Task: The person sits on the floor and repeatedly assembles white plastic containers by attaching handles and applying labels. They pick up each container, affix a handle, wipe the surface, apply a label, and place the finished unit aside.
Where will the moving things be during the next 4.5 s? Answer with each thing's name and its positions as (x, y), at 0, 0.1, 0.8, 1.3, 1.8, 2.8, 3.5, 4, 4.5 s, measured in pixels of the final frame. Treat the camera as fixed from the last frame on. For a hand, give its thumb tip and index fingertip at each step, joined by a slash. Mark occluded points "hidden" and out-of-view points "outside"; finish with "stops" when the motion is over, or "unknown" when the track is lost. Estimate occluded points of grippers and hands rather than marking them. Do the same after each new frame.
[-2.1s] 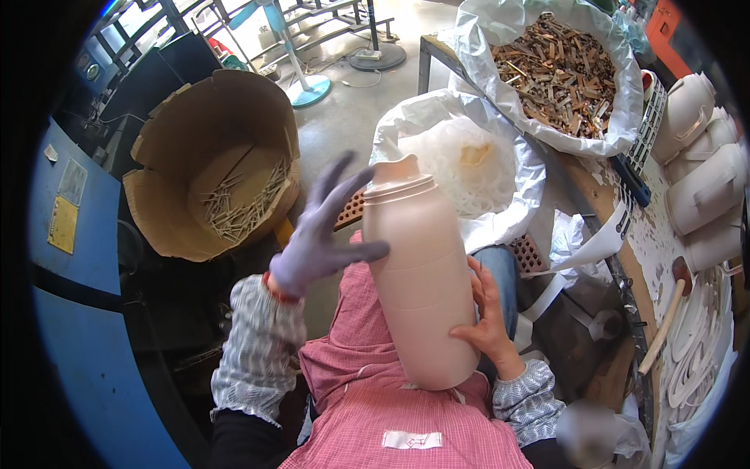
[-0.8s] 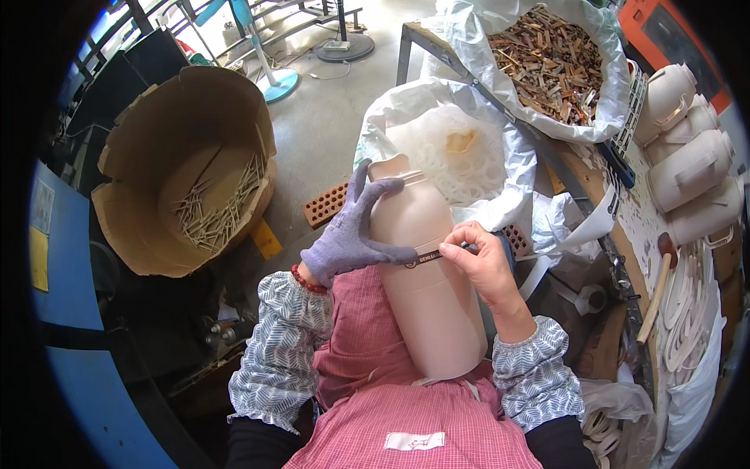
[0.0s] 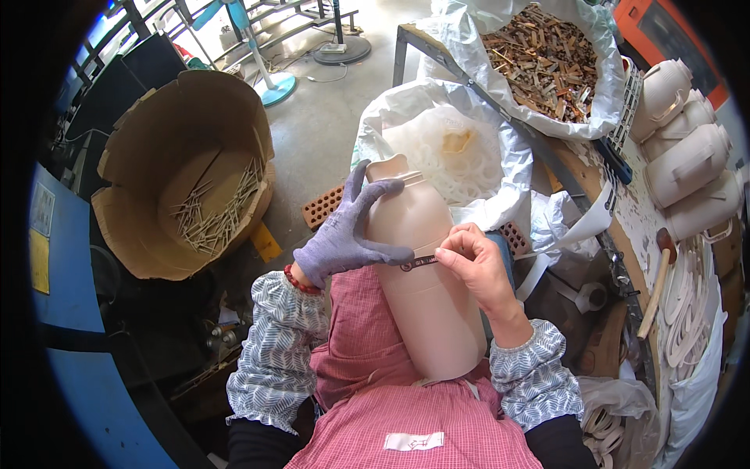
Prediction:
pale pink plastic jug: (424, 272) (425, 274) (389, 266) (289, 248) (146, 168) (472, 226) (485, 206) (437, 322) (455, 327)
copper handle trim strip: hidden hidden hidden hidden hidden hidden hidden (543, 97) (446, 252)
left hand: (407, 262)/(400, 184) (409, 266)/(399, 184) (310, 270)/(289, 151) (181, 260)/(185, 254) (147, 156)/(124, 137) (534, 260)/(566, 189) (480, 263)/(429, 137) (376, 306)/(379, 256) (442, 264)/(443, 241)
right hand: (437, 254)/(440, 257) (436, 256)/(442, 255) (455, 250)/(458, 219) (458, 173)/(451, 166) (455, 165)/(464, 169) (540, 251)/(533, 242) (586, 161)/(574, 151) (537, 100)/(535, 95) (463, 243)/(457, 235)

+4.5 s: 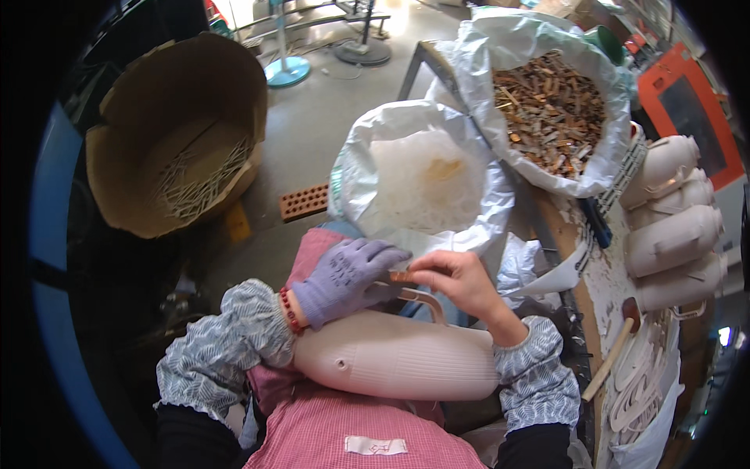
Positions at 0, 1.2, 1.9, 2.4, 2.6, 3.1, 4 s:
pale pink plastic jug: (393, 352) (397, 365) (382, 341) (375, 364) (375, 364) (355, 325) (395, 328)
copper handle trim strip: (401, 277) (406, 316) hidden hidden hidden hidden hidden
copper handle trim strip: hidden hidden (410, 260) (381, 321) (383, 331) (355, 356) hidden
left hand: (394, 287)/(399, 265) (390, 316)/(390, 304) (391, 280)/(393, 249) (369, 305)/(381, 286) (363, 357)/(378, 305) (332, 377)/(337, 344) (353, 354)/(368, 316)
right hand: (420, 271)/(416, 262) (499, 188)/(499, 183) (424, 261)/(435, 261) (384, 340)/(373, 317) (387, 343)/(378, 326) (364, 368)/(358, 354) (397, 370)/(404, 335)

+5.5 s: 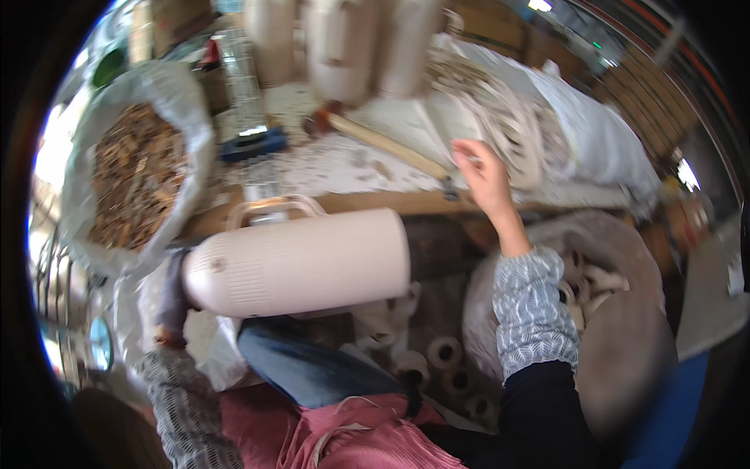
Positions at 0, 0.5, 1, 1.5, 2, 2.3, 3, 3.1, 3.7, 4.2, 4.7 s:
pale pink plastic jug: (295, 264) (292, 309) (223, 327) (180, 422) (210, 394) (215, 407) (235, 438) (227, 451) outside outside (297, 461)
copper handle trim strip: (267, 204) (255, 249) (170, 284) (131, 421) (154, 399) (165, 399) (223, 396) (213, 405) hidden hidden hidden
round pale pink base cap: hidden hidden (475, 356) (311, 460) (195, 342) (211, 386) hidden hidden hidden hidden hidden
curved pale pink carrying handle: hidden hidden hidden hidden hidden hidden (456, 162) (456, 162) (296, 391) (185, 385) (187, 418)
left hand: (200, 271)/(195, 250) (190, 320)/(188, 296) (141, 375)/(144, 358) outside outside/(192, 467) (186, 460)/(192, 446) outside/(158, 453) outside/(161, 466) (254, 436)/(236, 421) (234, 451)/(227, 443) (242, 453)/(252, 447)
right hand: (462, 161)/(464, 151) (515, 300)/(531, 277) (506, 345)/(487, 329) (340, 467)/(304, 461) (214, 358)/(194, 332) (245, 420)/(216, 394) (292, 290)/(284, 284) (387, 187)/(379, 169) (338, 283)/(269, 298) (274, 399)/(264, 399) (275, 404)/(261, 389)

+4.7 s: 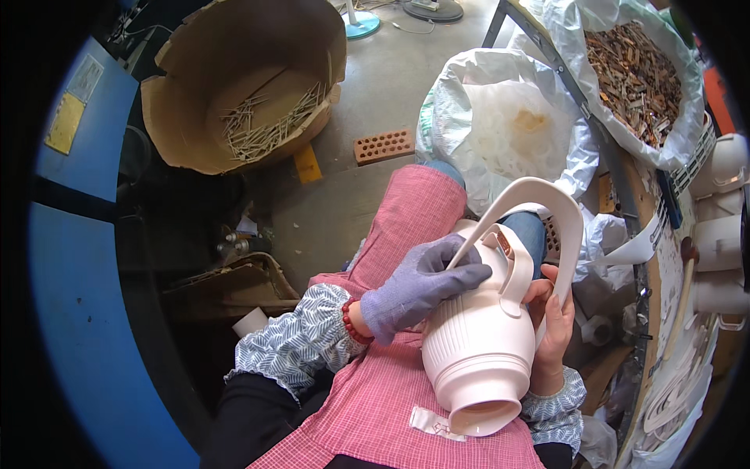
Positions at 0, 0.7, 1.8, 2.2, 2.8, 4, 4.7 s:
pale pink plastic jug: (480, 328) (539, 297) hidden hidden hidden hidden hidden
pale pink plastic jug: (251, 324) hidden hidden (269, 347) (268, 328) (311, 182) (485, 114)
translucent sealing ring: hidden hidden hidden hidden hidden (510, 165) (617, 246)
curved pale pink carrying handle: (537, 191) (253, 250) hidden hidden hidden hidden hidden
thin plastic sprue stick: hidden hidden hidden hidden hidden (165, 139) outside
left hand: (484, 263)/(481, 269) (380, 155)/(375, 182) (269, 260)/(259, 240) (294, 360)/(285, 345) (260, 327)/(251, 323) (196, 135)/(199, 150) (488, 158)/(536, 99)
right hand: (555, 294)/(542, 265) (532, 207)/(544, 157) (673, 259)/(681, 253) (676, 242)/(676, 229) (539, 215)/(531, 200) (504, 163)/(504, 154) (620, 246)/(612, 238)

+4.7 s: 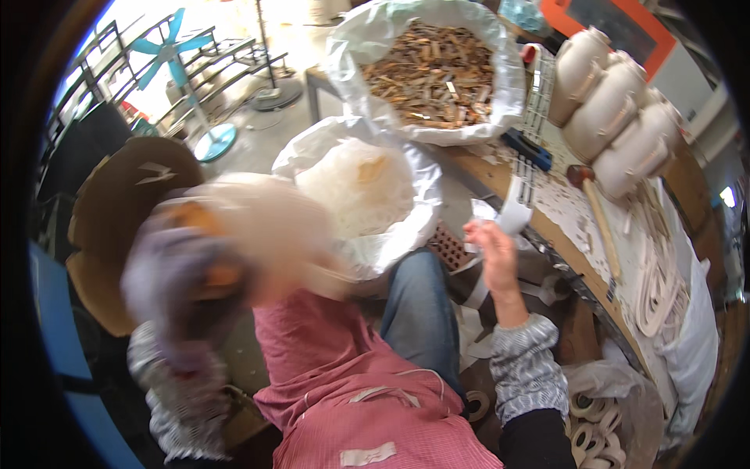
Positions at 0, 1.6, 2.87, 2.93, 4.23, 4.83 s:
pale pink plastic jug: (252, 240) (395, 289) (325, 303) (332, 297) (322, 311) (290, 374)
narrow dark brand label: hidden hidden (510, 182) (516, 183) (320, 286) hidden
long white label backing strip: (517, 205) (517, 205) (503, 199) (509, 199) (498, 198) (498, 198)
left hand: (265, 274)/(249, 228) (397, 322)/(431, 296) (285, 242)/(267, 207) (288, 239)/(272, 204) (303, 298)/(290, 235) (255, 319)/(253, 290)
right hand: (477, 231)/(466, 229) (447, 314)/(443, 305) (513, 177)/(514, 170) (515, 179)/(516, 174) (317, 289)/(332, 274) (326, 202)/(320, 197)

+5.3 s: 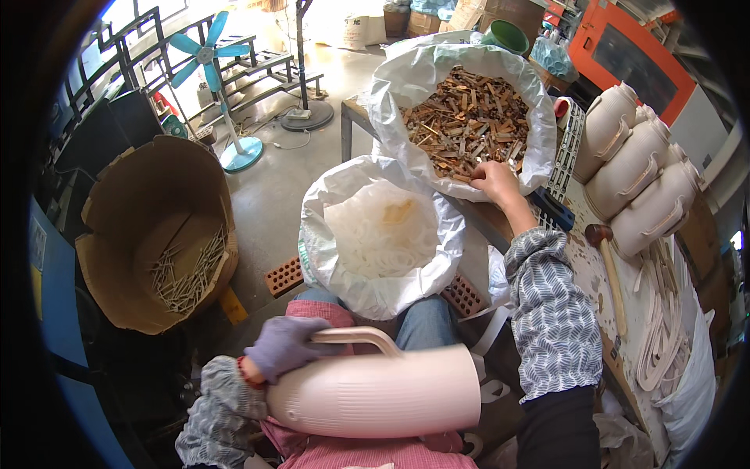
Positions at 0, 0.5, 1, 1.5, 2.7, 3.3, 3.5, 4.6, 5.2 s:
pale pink plastic jug: (375, 389) (384, 394) (373, 401) (368, 406) (390, 392) (375, 379) (369, 384) (352, 376) (416, 388)
copper handle trim strip: (464, 178) (419, 235) (363, 344) (365, 349) (395, 371) hidden hidden hidden hidden
copper handle trim strip: hidden hidden hidden hidden hidden (492, 166) (421, 237) (349, 408) hidden
loose copper trim strip: hidden hidden hidden hidden hidden (461, 188) (423, 261) stops
left hand: (333, 353)/(326, 335) (366, 341)/(362, 304) (355, 359)/(362, 333) (352, 357)/(356, 341) (370, 376)/(371, 356) (360, 370)/(369, 342) (357, 352)/(365, 305) (341, 430)/(333, 399) (345, 396)/(347, 354)
right hand: (472, 183)/(474, 177) (423, 237)/(424, 234) (383, 349)/(385, 344) (377, 354)/(374, 343) (475, 168)/(480, 168) (479, 165)/(485, 163) (420, 234)/(426, 233) (365, 419)/(361, 406) (410, 399)/(410, 370)

